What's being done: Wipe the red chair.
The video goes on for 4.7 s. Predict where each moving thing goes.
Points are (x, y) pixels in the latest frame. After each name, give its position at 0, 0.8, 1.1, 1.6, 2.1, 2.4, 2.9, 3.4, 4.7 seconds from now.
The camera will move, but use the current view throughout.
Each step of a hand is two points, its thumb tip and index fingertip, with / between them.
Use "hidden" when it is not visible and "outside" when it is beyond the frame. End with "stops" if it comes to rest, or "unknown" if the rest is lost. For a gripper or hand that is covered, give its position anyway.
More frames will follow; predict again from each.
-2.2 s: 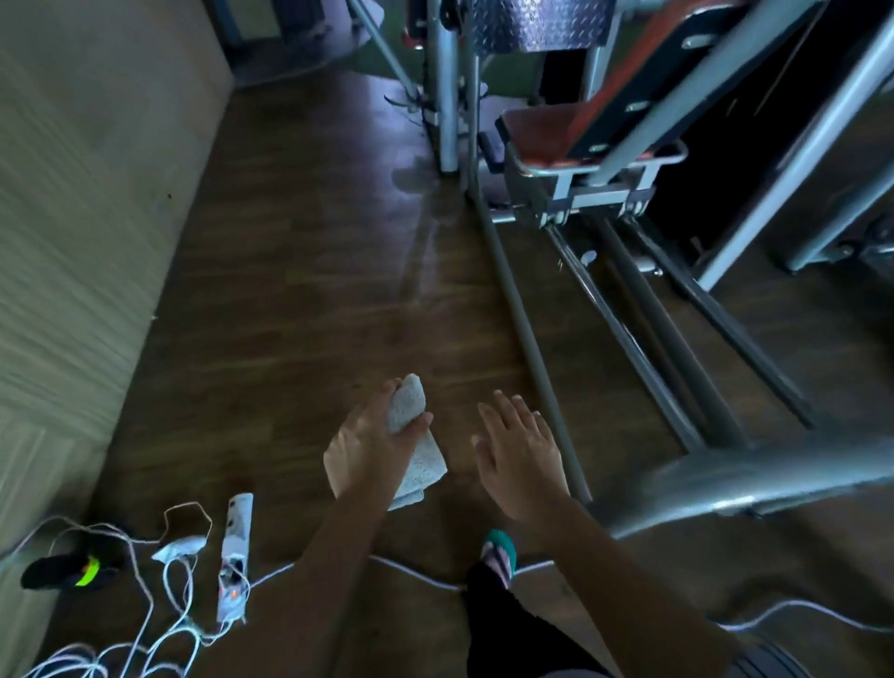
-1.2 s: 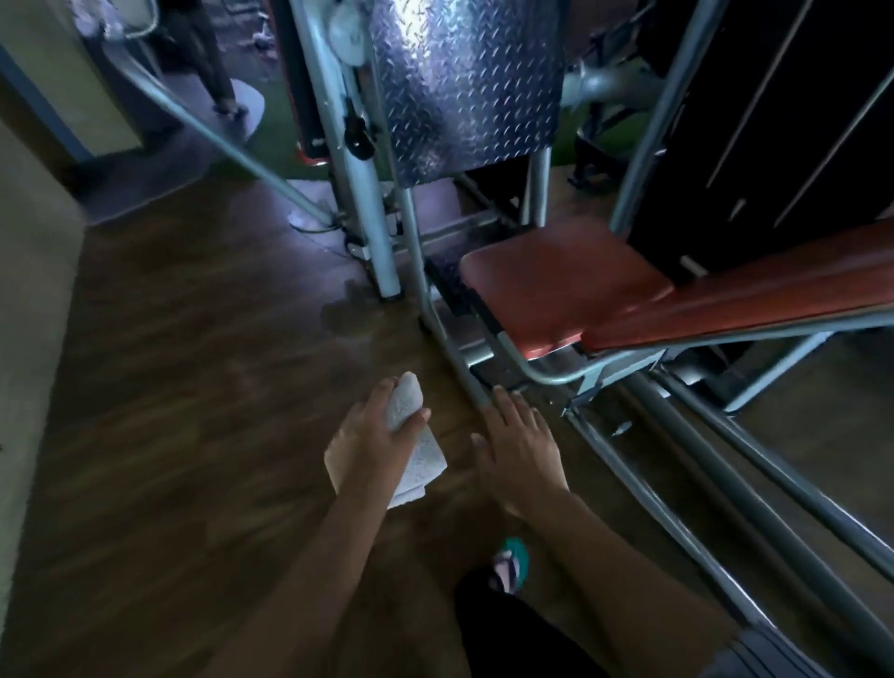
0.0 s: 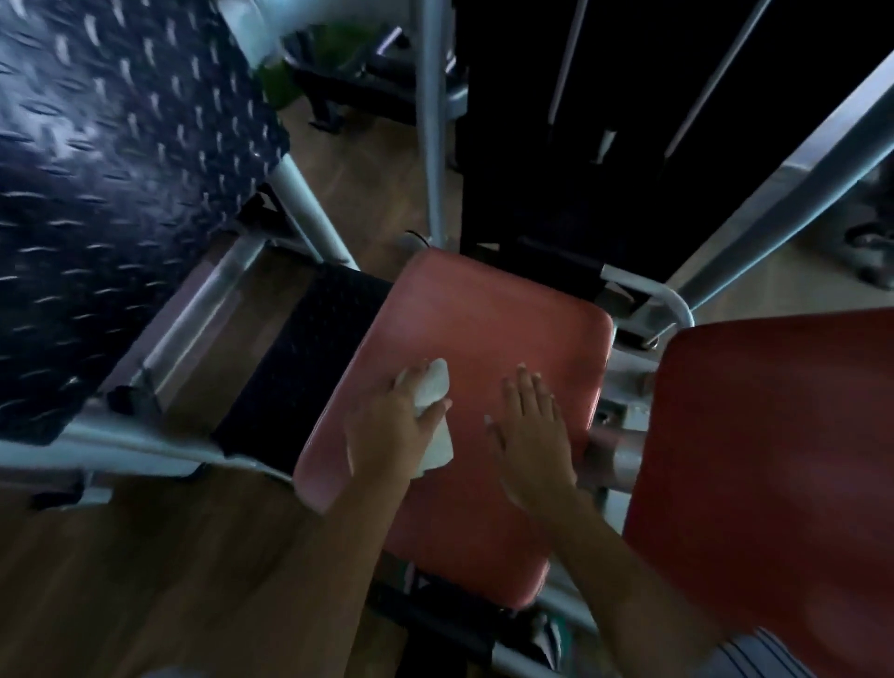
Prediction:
folded white towel: (427, 418) (424, 319) (440, 354) (439, 300) (446, 279) (487, 303) (503, 313) (478, 341) (522, 336)
left hand: (446, 391)/(423, 353) (459, 315)/(451, 289) (468, 371)/(480, 345) (462, 309)/(472, 286) (473, 278)/(475, 257) (507, 312)/(520, 295) (527, 328)/(538, 304) (440, 301)/(438, 277) (437, 305)/(438, 279)
right hand: (491, 414)/(508, 378) (513, 371)/(539, 343) (513, 371)/(539, 344) (514, 371)/(538, 344) (514, 371)/(539, 345) (523, 376)/(551, 354) (531, 383)/(560, 363) (483, 337)/(507, 317) (496, 330)/(512, 304)

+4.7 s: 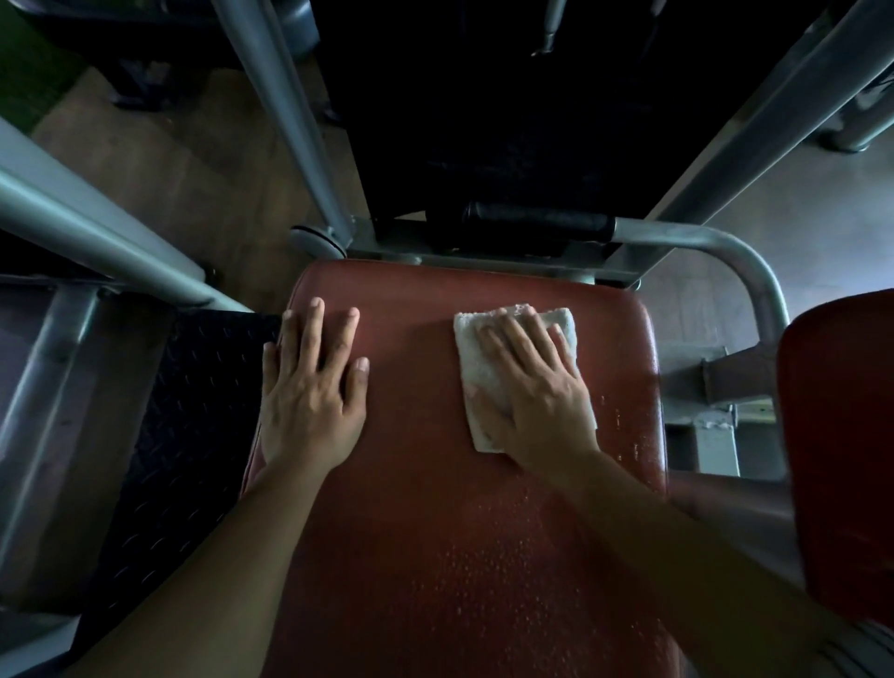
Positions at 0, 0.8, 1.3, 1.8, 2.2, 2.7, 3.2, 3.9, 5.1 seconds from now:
folded white towel: (521, 379) (602, 381) (593, 443) (629, 453) (526, 551) (458, 520) (439, 463) (294, 531) outside
left hand: (362, 363)/(350, 315) (362, 361)/(351, 313) (419, 468)/(403, 405) (419, 460)/(406, 399) (387, 475)/(384, 415) (450, 485)/(426, 418) (492, 460)/(474, 398) (344, 510)/(322, 445) outside
right hand: (476, 381)/(488, 325) (560, 371)/(602, 329) (542, 444)/(567, 383) (585, 448)/(619, 399) (471, 545)/(493, 476) (580, 513)/(598, 457) (577, 515)/(596, 458) (460, 542)/(478, 475) outside/(516, 652)

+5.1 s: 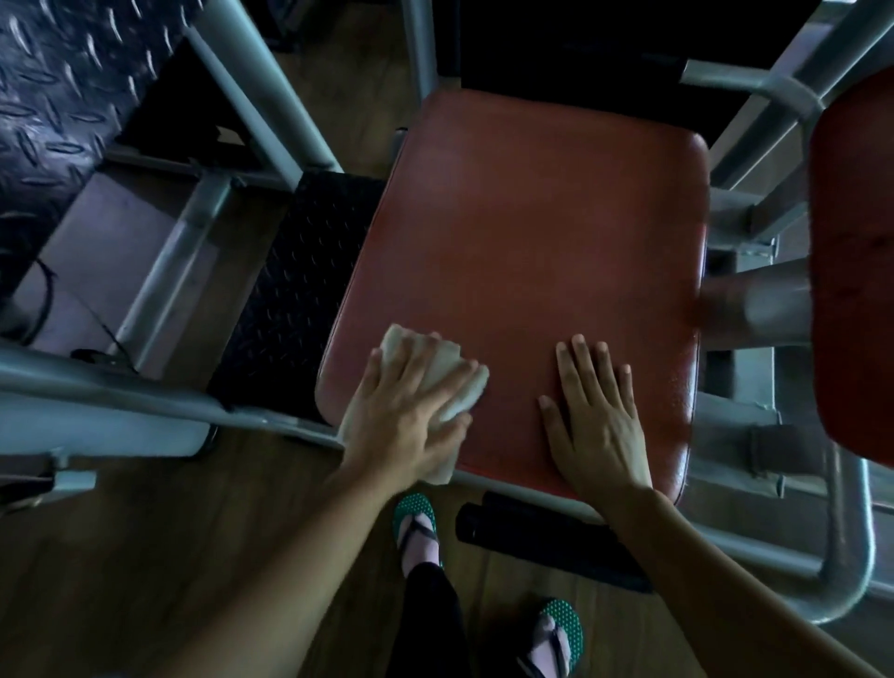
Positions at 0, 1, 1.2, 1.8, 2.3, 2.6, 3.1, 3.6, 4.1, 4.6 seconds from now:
folded white towel: (415, 401) (513, 373) (503, 368) (576, 308) (667, 337) (678, 421) (600, 436) (493, 363) (475, 377) (387, 421)
left hand: (461, 412)/(463, 358) (569, 371)/(568, 322) (472, 294)/(468, 258) (428, 286)/(425, 241) (462, 291)/(431, 241) (459, 291)/(430, 241) (420, 324)/(400, 272) (390, 346)/(378, 297) (384, 333)/(377, 314) (185, 331)/(193, 301)
right hand: (547, 393)/(564, 345) (614, 382)/(633, 340) (542, 344)/(565, 300) (563, 274)/(586, 246) (630, 310)/(675, 281) (632, 405)/(659, 352) (540, 442)/(547, 381) (433, 349)/(466, 303) (441, 336)/(483, 338) (287, 344)/(381, 332)

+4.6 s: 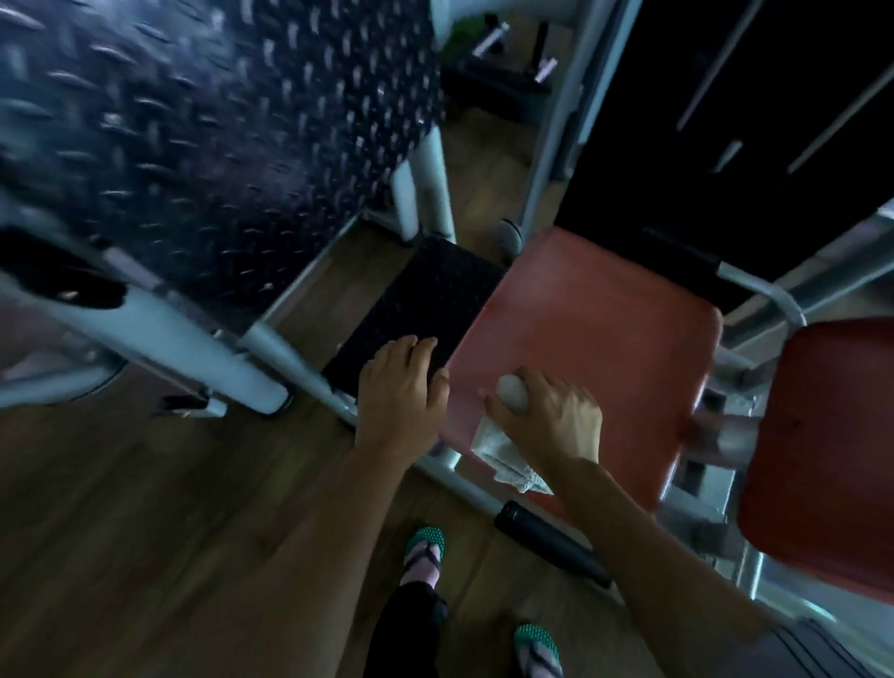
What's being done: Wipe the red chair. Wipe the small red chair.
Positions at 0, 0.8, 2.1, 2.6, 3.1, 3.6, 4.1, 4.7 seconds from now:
folded white towel: (513, 436) outside hidden hidden outside outside outside outside
left hand: (443, 370)/(429, 350) outside unknown
right hand: (482, 389)/(515, 393) outside unknown

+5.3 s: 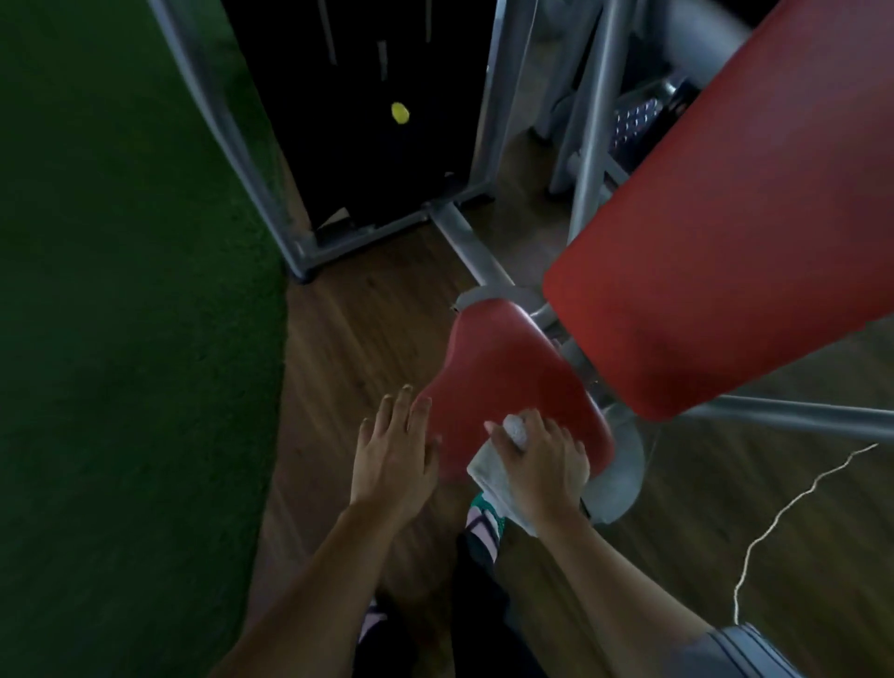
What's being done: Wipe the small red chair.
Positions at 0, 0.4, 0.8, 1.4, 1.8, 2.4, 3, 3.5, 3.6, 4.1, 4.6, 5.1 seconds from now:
folded white towel: (507, 472) (509, 413) (526, 401) (575, 417) (563, 393) (520, 338) (507, 347) (502, 366) (501, 365) (502, 366) (477, 396) (472, 399)
left hand: (435, 436)/(423, 398) (464, 393)/(456, 363) (466, 397)/(458, 367) (473, 398)/(460, 366) (471, 399)/(460, 368) (470, 398)/(454, 366) (472, 397)/(454, 364) (464, 399)/(436, 365) (462, 395)/(433, 366) (536, 362)/(512, 330) (503, 390)/(485, 360) (515, 412)/(485, 371)
right hand: (492, 420)/(515, 429) (497, 375)/(521, 374) (504, 383)/(525, 360) (550, 398)/(576, 381) (539, 375)/(559, 354) (497, 333)/(503, 308) (490, 349)/(480, 324) (483, 364)/(471, 339) (493, 357)/(482, 332) (554, 402)/(559, 375) (554, 401)/(560, 373) (542, 396)/(545, 366)

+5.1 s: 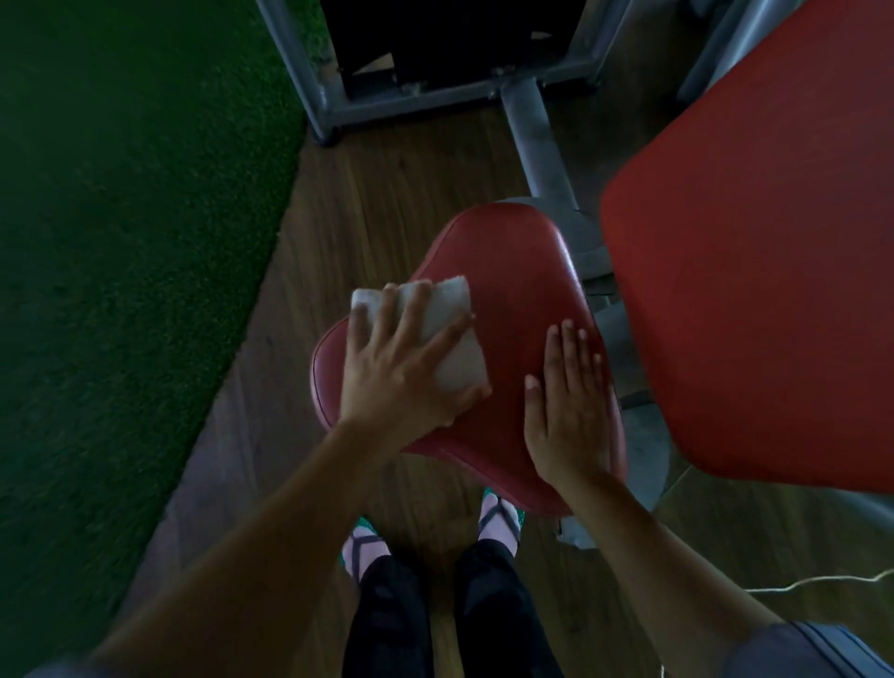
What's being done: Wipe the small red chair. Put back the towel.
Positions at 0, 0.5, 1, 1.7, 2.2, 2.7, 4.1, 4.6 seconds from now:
folded white towel: (422, 345) (464, 403) (405, 325) (468, 374) outside hidden hidden hidden
left hand: (481, 385)/(459, 308) (529, 479)/(515, 387) (472, 340)/(425, 267) (515, 400)/(457, 334) outside unknown
right hand: (534, 373)/(559, 329) (556, 410)/(572, 367) (555, 413)/(574, 367) (566, 417)/(573, 367) (57, 587)/(124, 406) unknown

